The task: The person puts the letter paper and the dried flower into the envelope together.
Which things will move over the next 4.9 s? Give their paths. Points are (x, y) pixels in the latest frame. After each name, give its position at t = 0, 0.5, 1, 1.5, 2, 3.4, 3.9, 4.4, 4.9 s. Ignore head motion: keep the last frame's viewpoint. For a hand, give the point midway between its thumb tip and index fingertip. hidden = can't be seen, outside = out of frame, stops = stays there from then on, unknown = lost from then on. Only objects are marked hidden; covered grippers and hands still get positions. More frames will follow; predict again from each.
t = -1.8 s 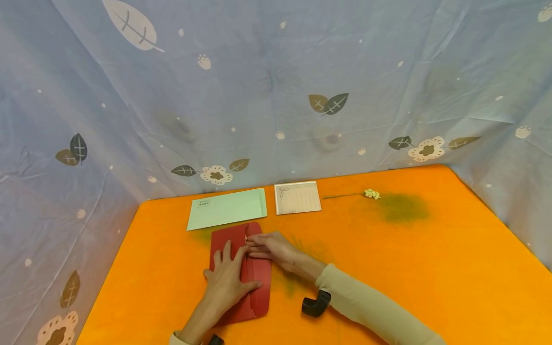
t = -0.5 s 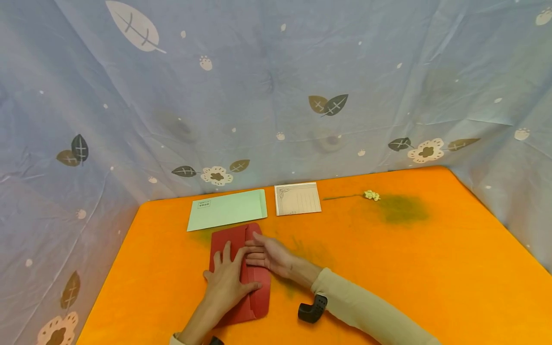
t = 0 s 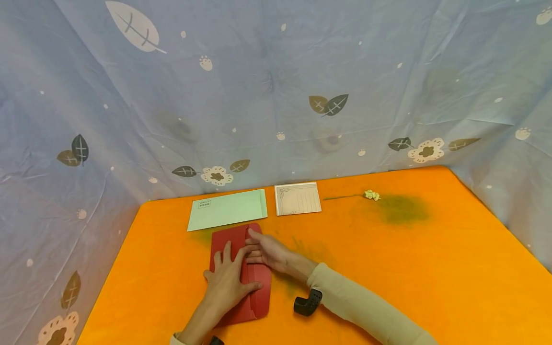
left hand: (256, 267) (257, 270) (258, 272) (255, 250) (260, 214) (262, 208) stops
right hand: (247, 238) (259, 236) (275, 220) (275, 213) (270, 207) (263, 208) (289, 191) (310, 190) (313, 192)

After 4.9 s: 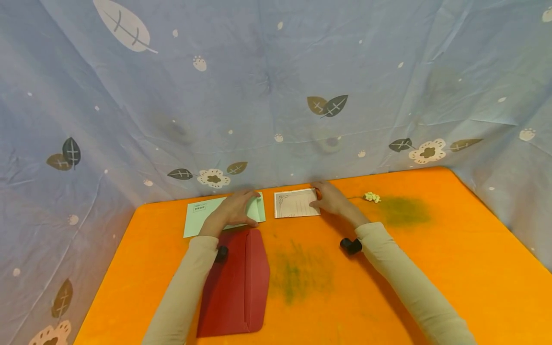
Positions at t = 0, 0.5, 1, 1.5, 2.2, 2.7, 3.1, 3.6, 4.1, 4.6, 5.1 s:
white lined letter paper: (297, 203) (296, 203) (297, 202) (293, 201) (284, 203) (280, 204) (277, 203) (276, 203) (277, 203) (271, 206) (268, 206)
right hand: (312, 194) (311, 193) (314, 194) (313, 191) (303, 194) (299, 193) (295, 193) (301, 190) (301, 187) (294, 188) (288, 189)

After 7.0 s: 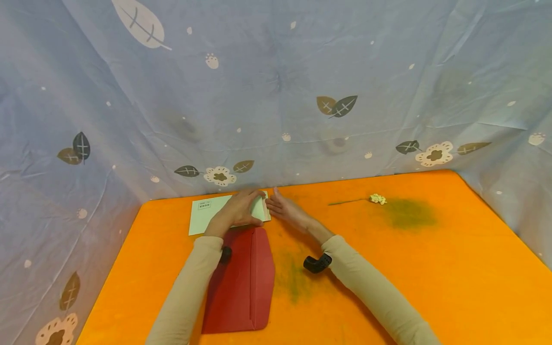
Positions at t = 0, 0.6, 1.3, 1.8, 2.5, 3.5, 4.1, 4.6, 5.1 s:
pale yellow dried flower with stem: (372, 199) (372, 199) (372, 199) (372, 199) (370, 200) (356, 201) (334, 199) (323, 197) (311, 199)
right hand: (273, 192) (270, 194) (312, 199) unknown

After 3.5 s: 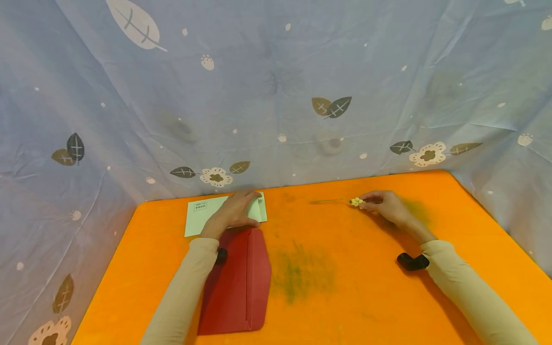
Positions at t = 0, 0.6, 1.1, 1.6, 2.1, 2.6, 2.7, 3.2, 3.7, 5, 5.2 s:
pale yellow dried flower with stem: (351, 201) (330, 199) (318, 197) (307, 199) (294, 200) (284, 199) (283, 199) (278, 201) (272, 202) (264, 203) (264, 203)
right hand: (363, 203) (343, 200) (332, 198) (320, 199) (306, 198) (295, 198) (295, 198) (289, 200) (280, 201) (279, 195) (277, 195)

